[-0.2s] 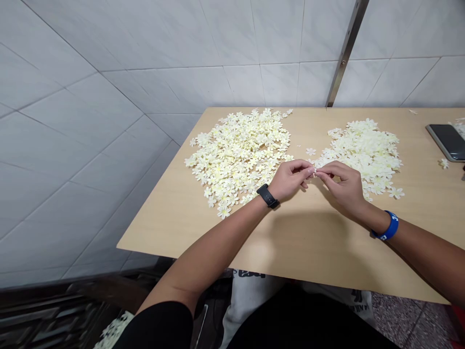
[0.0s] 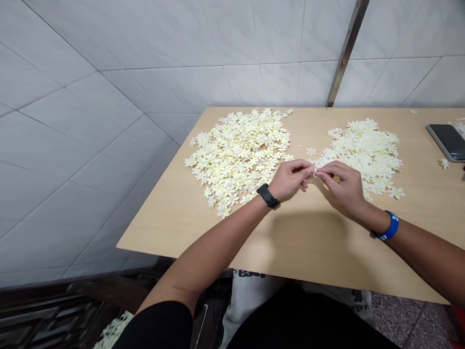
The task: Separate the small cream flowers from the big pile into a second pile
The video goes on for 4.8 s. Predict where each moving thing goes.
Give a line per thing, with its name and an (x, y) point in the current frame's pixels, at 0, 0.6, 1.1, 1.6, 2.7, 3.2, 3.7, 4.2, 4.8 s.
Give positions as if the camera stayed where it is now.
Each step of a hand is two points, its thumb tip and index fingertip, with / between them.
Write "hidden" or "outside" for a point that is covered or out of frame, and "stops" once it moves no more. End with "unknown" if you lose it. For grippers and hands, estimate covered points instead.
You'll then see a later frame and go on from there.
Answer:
left hand: (322, 169)/(314, 174) (316, 168)/(309, 172) (318, 166)/(311, 172) (321, 168)/(315, 174) (318, 167)/(312, 175) (319, 168)/(313, 175) (320, 169)/(313, 175) (323, 171)/(313, 175) (308, 165)/(305, 170)
right hand: (318, 172)/(314, 176) (326, 166)/(325, 172) (317, 172)/(315, 173) (317, 172)/(315, 175) (314, 172)/(312, 175) (315, 172)/(313, 175) (318, 171)/(314, 176) (318, 171)/(315, 176) (328, 164)/(324, 165)

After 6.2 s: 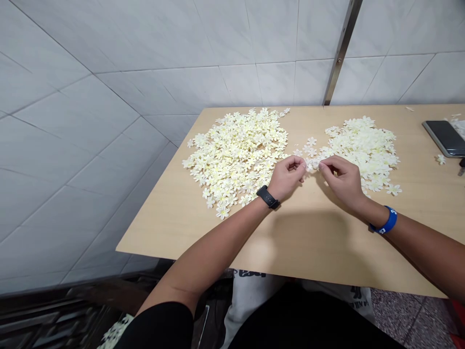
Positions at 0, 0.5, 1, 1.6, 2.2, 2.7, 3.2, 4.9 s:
left hand: (312, 164)/(304, 169) (315, 165)/(309, 171) (320, 168)/(311, 173) (321, 169)/(312, 174) (321, 171)/(309, 174) (308, 175)/(310, 181) (333, 201)/(317, 208) (319, 179)/(307, 190)
right hand: (321, 165)/(319, 173) (315, 170)/(314, 171) (315, 170)/(311, 173) (317, 170)/(310, 174) (316, 170)/(310, 173) (336, 156)/(330, 156) (298, 164)/(292, 154) unknown

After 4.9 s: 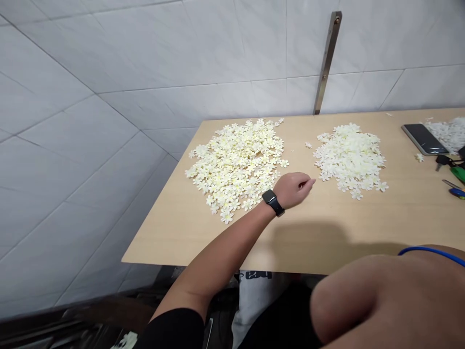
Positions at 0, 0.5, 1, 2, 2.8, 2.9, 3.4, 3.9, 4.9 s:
left hand: (314, 181)/(304, 192) (306, 194)/(308, 190) (308, 190)/(306, 190) (297, 166)/(299, 167) (302, 173)/(312, 172) (302, 173)/(312, 171) (297, 175)/(310, 169) (298, 178)/(310, 168) (310, 172)/(313, 174)

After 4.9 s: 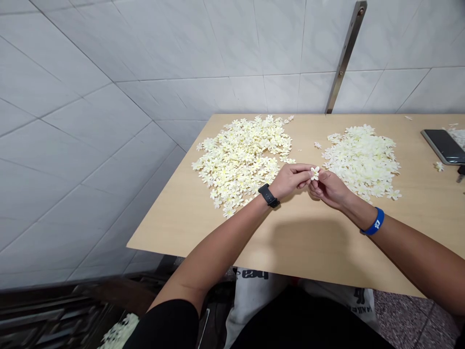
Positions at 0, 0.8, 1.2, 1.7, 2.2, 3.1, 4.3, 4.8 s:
left hand: (318, 174)/(320, 175) (315, 181)/(317, 175) (311, 177)/(316, 172) (314, 179)/(308, 176) (313, 177)/(310, 171) (310, 174)/(306, 171) (310, 176)/(308, 179) (303, 175)/(300, 183)
right hand: (319, 169)/(316, 188) (311, 178)/(310, 189) (308, 174)/(308, 185) (306, 175)/(309, 191) (308, 173)/(311, 189) (308, 173)/(310, 184) (310, 176)/(314, 187) (309, 178)/(314, 187)

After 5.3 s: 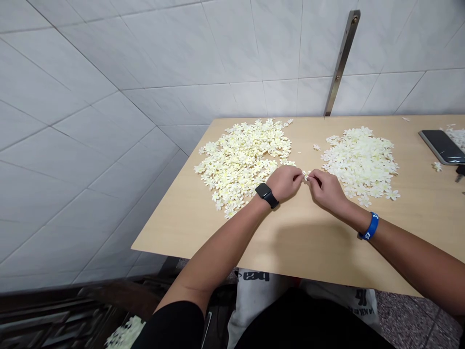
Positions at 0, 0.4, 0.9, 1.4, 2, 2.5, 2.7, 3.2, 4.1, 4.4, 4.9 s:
left hand: (303, 177)/(298, 187) (306, 174)/(302, 183) (304, 173)/(299, 181) (303, 176)/(301, 184) (306, 177)/(301, 185) (302, 174)/(298, 182) (303, 173)/(299, 180) (312, 171)/(306, 175) stops
right hand: (311, 179)/(314, 186) (313, 180)/(321, 185) (309, 172)/(311, 177) (306, 177)/(306, 182) (307, 174)/(309, 183) (304, 180)/(305, 180) (305, 176)/(306, 176) (308, 174)/(312, 182) (308, 174)/(315, 178) stops

